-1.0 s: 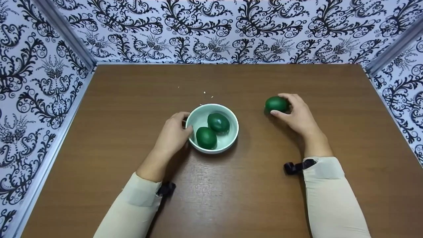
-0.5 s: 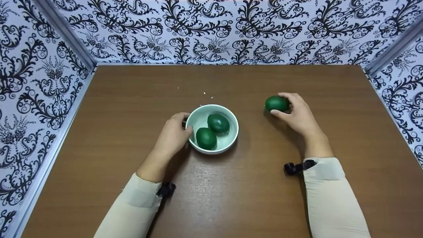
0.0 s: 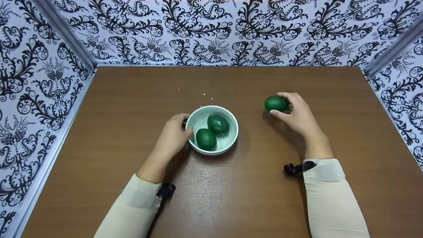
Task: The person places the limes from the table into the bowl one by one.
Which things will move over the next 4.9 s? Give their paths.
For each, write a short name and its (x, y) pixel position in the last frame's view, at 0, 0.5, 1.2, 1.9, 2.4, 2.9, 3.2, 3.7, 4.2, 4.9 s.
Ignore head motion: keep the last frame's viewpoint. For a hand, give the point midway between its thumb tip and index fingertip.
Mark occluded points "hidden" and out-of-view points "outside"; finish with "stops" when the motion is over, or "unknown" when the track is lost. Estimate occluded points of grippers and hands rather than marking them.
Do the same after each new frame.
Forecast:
dark green lime: (276, 104) (275, 103) (273, 101) (269, 102) (265, 102) (257, 105) (251, 109) (242, 115) (231, 124) (225, 133)
right hand: (275, 105) (274, 104) (272, 102) (268, 102) (265, 103) (258, 107) (251, 111) (241, 118) (230, 127) (224, 136)

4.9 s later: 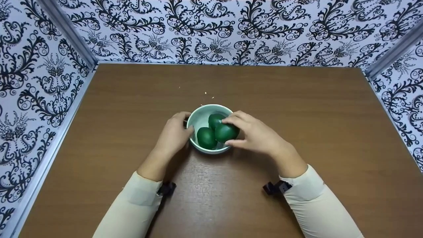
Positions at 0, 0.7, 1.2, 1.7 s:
dark green lime: (227, 132) (221, 139) stops
right hand: (225, 135) (224, 140) (225, 141) (230, 143)

